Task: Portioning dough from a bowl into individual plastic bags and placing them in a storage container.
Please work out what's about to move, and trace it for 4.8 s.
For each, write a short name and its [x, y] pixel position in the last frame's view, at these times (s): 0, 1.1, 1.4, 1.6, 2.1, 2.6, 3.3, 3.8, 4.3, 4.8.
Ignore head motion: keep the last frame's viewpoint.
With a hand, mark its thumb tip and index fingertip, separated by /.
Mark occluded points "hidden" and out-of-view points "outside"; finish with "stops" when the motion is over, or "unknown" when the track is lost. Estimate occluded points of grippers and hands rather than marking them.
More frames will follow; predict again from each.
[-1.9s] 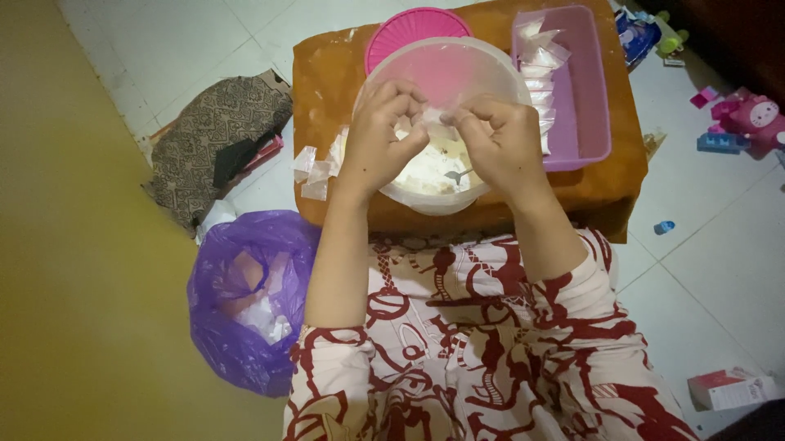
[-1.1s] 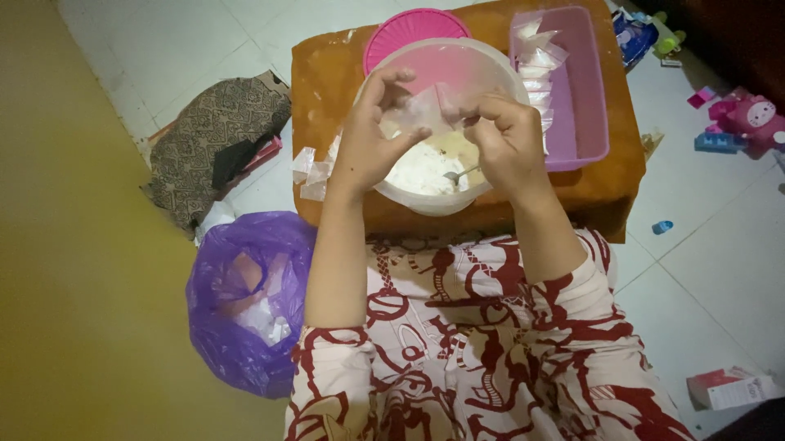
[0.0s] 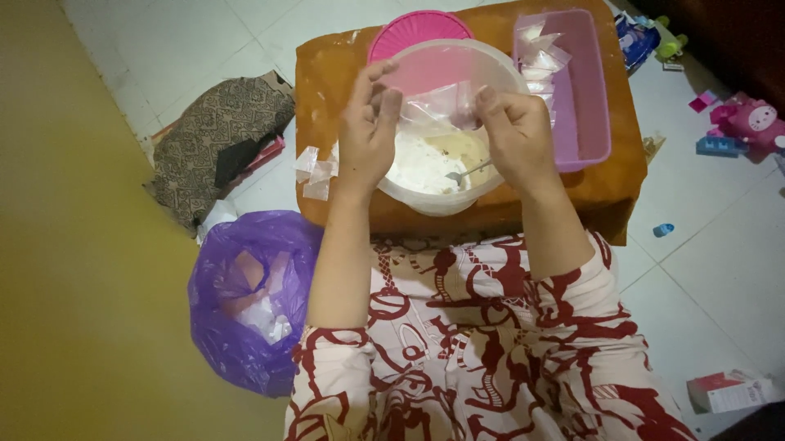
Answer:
small clear plastic zip bag: [434, 110] [431, 119] [419, 111] [417, 115] [423, 174] [426, 174] [440, 166] [441, 166] [445, 160] [432, 152]
long metal spoon: [478, 167] [478, 167] [478, 167] [472, 173] [466, 162] [455, 160] [530, 121] [563, 114] [492, 157] [509, 117]
left hand: [398, 90]/[397, 63] [453, 147]/[436, 106] [449, 129]/[425, 99] [446, 128]/[419, 99] [451, 185]/[427, 155] [457, 188]/[431, 158] [459, 181]/[437, 155] [463, 175]/[437, 152] [464, 172]/[440, 149] [453, 160]/[430, 138]
right hand: [483, 91]/[466, 125] [463, 111]/[431, 127] [507, 67]/[455, 82] [462, 146]/[458, 127] [492, 154]/[486, 157] [468, 157]/[462, 157] [581, 102]/[578, 90] [634, 87]/[630, 78] [531, 148]/[528, 157] [553, 107]/[539, 111]

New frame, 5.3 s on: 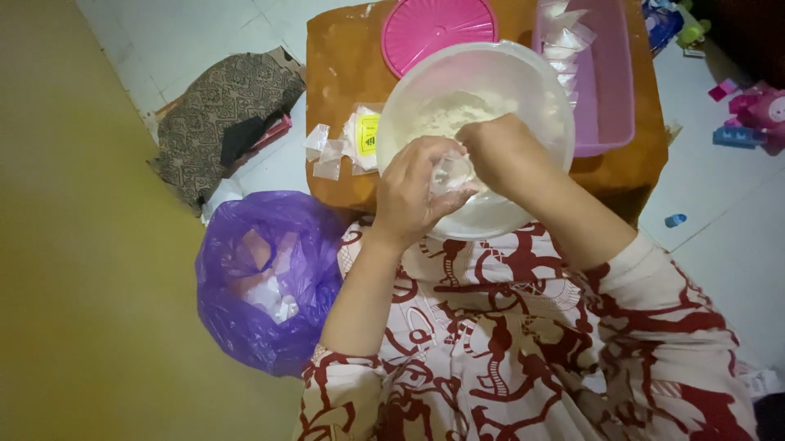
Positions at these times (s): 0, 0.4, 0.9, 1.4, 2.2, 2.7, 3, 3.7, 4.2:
small clear plastic zip bag: [450, 173] [457, 165] [464, 162] [467, 159] [450, 152] [446, 177] [450, 170] [467, 167] [470, 163]
long metal spoon: [529, 126] [517, 133] [584, 121] [573, 132] [538, 126] [501, 132] [481, 135] [586, 121] [559, 140]
left hand: [480, 185]/[457, 156] [482, 179]/[457, 142] [483, 174]/[459, 144] [484, 171]/[459, 143] [478, 162]/[453, 133] [481, 189]/[454, 158] [483, 184]/[454, 152] [485, 183]/[459, 150] [488, 177]/[461, 141]
right hand: [476, 155]/[466, 150] [563, 115]/[548, 94] [654, 102]/[653, 85] [644, 105]/[637, 92] [577, 126]/[561, 108] [471, 155]/[468, 156] [506, 127]/[497, 122] [666, 99]/[660, 83] [629, 123]/[619, 105]

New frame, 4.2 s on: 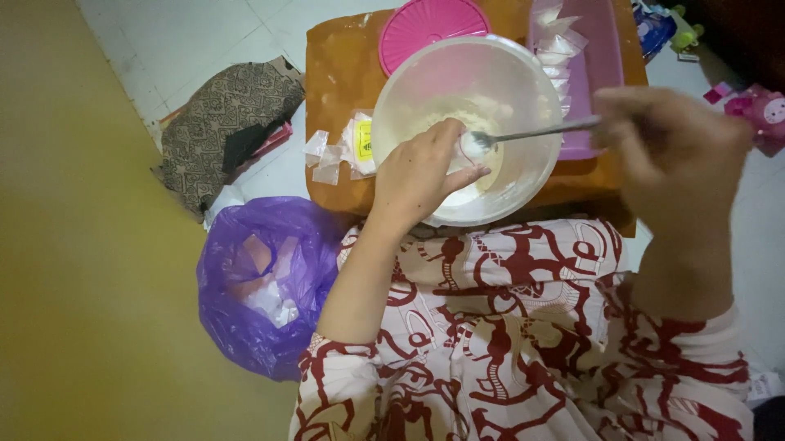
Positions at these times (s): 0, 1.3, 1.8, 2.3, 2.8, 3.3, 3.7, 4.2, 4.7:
small clear plastic zip bag: [464, 156] [450, 171] [455, 155] [456, 151] [464, 149] [459, 140] [449, 141] [451, 177] [461, 161]
long metal spoon: [549, 130] [476, 149] [518, 126] [577, 110] [568, 118] [528, 153] [539, 115] [533, 124] [528, 132]
left hand: [482, 169]/[454, 134] [481, 192]/[452, 150] [480, 179]/[451, 137] [482, 169]/[452, 132] [486, 167]/[453, 135] [486, 161]/[454, 131] [478, 162]/[447, 119] [482, 200]/[450, 158] [480, 185]/[451, 144]
right hand: [617, 111]/[607, 94] [503, 136]/[496, 149] [564, 108]/[556, 84] [652, 87]/[650, 69] [644, 89]/[640, 74] [587, 157]/[592, 178] [584, 92]/[570, 101] [473, 158]/[466, 158] [576, 112]/[574, 89]

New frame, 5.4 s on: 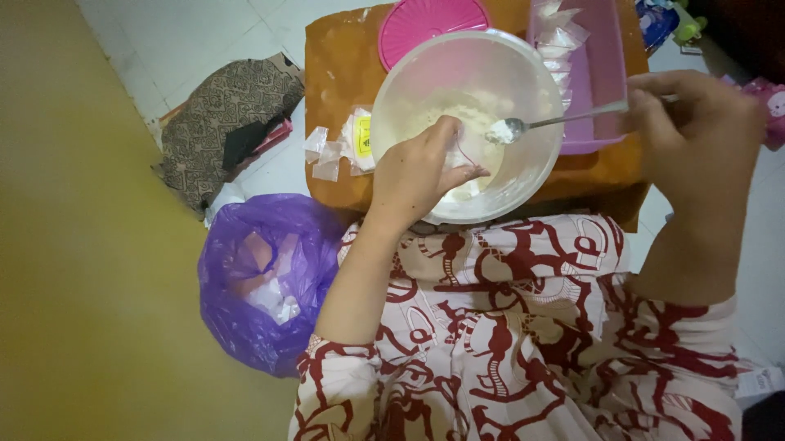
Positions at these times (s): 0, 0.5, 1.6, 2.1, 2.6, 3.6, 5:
small clear plastic zip bag: [459, 151] [465, 150] [457, 185] [457, 178] [456, 163] [457, 159] [448, 162]
long metal spoon: [574, 116] [559, 127] [490, 151] [480, 158] [551, 138] [584, 127] hidden
left hand: [482, 172]/[451, 133] [483, 170]/[453, 137] [484, 200]/[452, 170] [484, 191]/[454, 159] [478, 186]/[451, 143] [479, 181]/[449, 138] [482, 182]/[444, 145]
right hand: [642, 97]/[641, 79] [632, 98]/[627, 84] [517, 137]/[510, 146] [500, 155]/[491, 148] [605, 127]/[601, 102] [687, 104]/[687, 85] [490, 164]/[483, 162]

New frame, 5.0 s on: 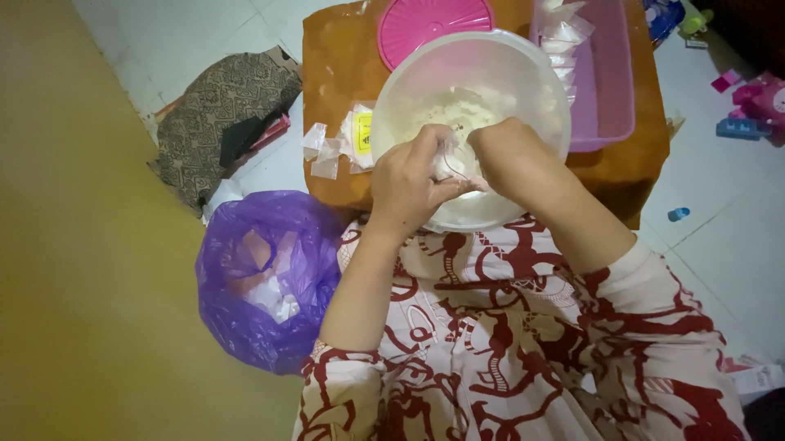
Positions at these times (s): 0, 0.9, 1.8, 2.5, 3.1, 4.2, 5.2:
small clear plastic zip bag: [450, 163] [457, 152] [465, 155] [459, 143] [446, 173] [452, 155] [466, 154]
long metal spoon: hidden [564, 132] [576, 125] [539, 139] hidden [569, 132] [565, 131]
left hand: [484, 184]/[446, 145] [488, 178]/[448, 136] [487, 177]/[458, 140] [488, 163]/[454, 126] [475, 195]/[453, 151] [479, 176]/[451, 132] [486, 174]/[456, 135]
right hand: [492, 163]/[485, 161] [623, 117]/[630, 90] [658, 94]/[657, 75] [616, 151]/[622, 178] [507, 145]/[506, 155] [639, 117]/[637, 98] [648, 107]/[644, 90]

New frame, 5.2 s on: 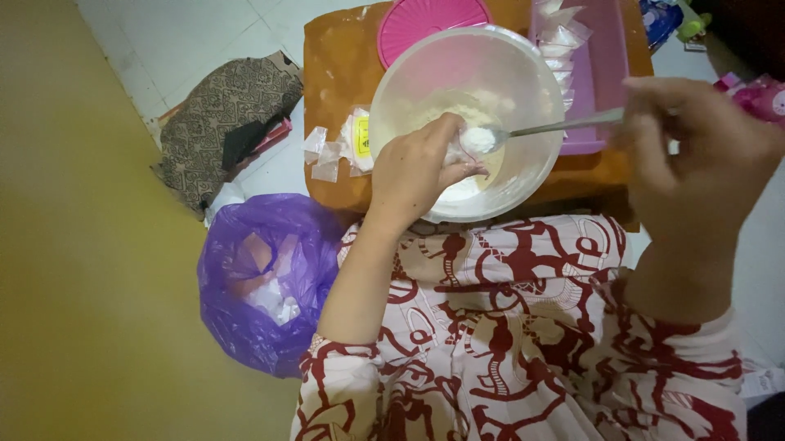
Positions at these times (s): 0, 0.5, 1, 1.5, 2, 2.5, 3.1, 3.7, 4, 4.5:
small clear plastic zip bag: [464, 149] [459, 139] [448, 128] [435, 115] [446, 99] [444, 94] [444, 95] [458, 98] [460, 102] [452, 109]
long metal spoon: [559, 125] [500, 150] [562, 119] [486, 176] [489, 178] [482, 169] [470, 152] stops
left hand: [483, 169]/[453, 131] [487, 159]/[453, 119] [466, 138]/[444, 98] [468, 128]/[427, 111] [474, 113]/[434, 81] [475, 109]/[437, 80] [455, 109]/[425, 74] [465, 139]/[445, 74] [444, 97]/[440, 96] [436, 95]/[433, 96]
right hand: [640, 100]/[635, 83] [548, 156]/[538, 165] [618, 110]/[606, 111] [512, 136]/[514, 141] [514, 139]/[521, 146] [517, 134]/[518, 141] [461, 118]/[468, 106] [482, 90]/[479, 88] [485, 89]/[484, 87] [475, 99]/[475, 102]

